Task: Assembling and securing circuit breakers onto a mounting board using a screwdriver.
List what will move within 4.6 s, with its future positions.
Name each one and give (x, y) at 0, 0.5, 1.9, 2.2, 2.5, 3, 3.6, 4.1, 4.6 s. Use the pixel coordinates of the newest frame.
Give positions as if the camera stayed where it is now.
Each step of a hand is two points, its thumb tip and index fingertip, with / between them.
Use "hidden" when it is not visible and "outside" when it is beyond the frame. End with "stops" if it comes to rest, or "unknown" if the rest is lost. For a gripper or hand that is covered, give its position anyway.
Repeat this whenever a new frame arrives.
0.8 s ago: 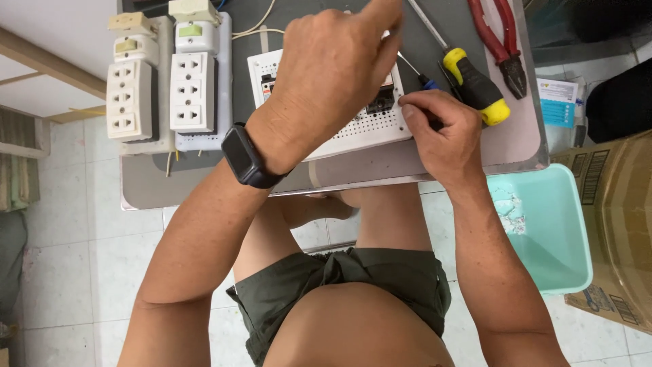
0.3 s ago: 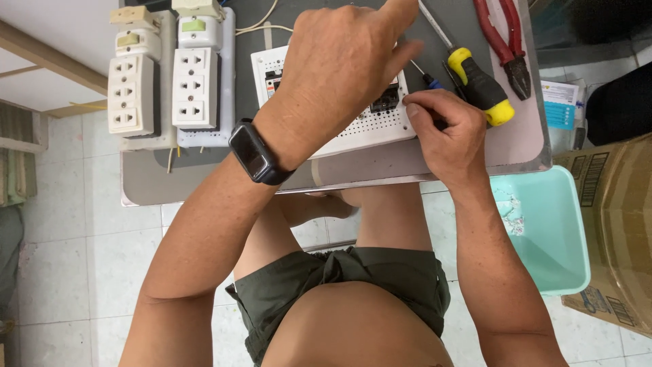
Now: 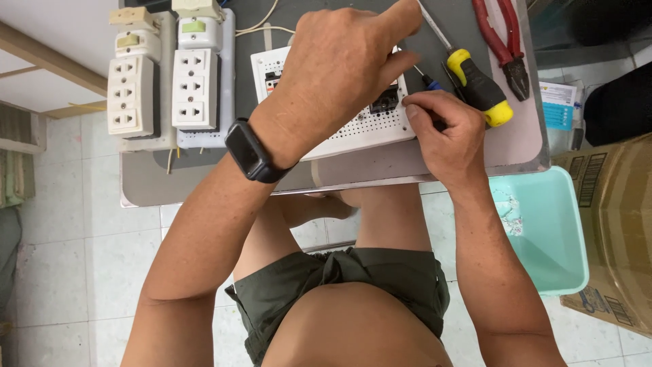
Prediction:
left hand: (403, 54)/(395, 31) (399, 31)/(381, 42) (392, 35)/(377, 36) (393, 40)/(387, 26) (383, 41)/(400, 14) (389, 45)/(407, 7) (369, 46)/(397, 39) (368, 50)/(407, 37) unknown

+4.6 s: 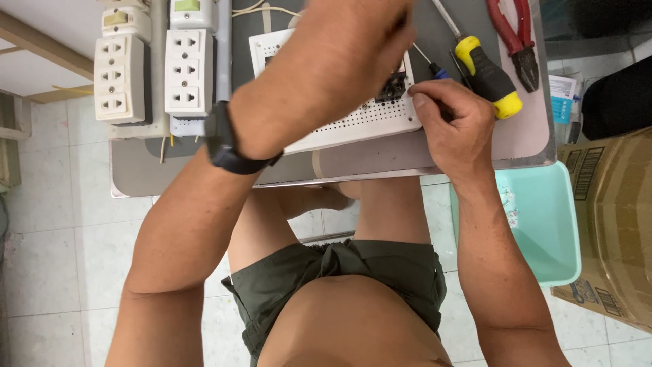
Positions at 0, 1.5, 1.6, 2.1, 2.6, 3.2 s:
blue-handled screwdriver: hidden (353, 61) (355, 57) (352, 50) (353, 45) (365, 59)

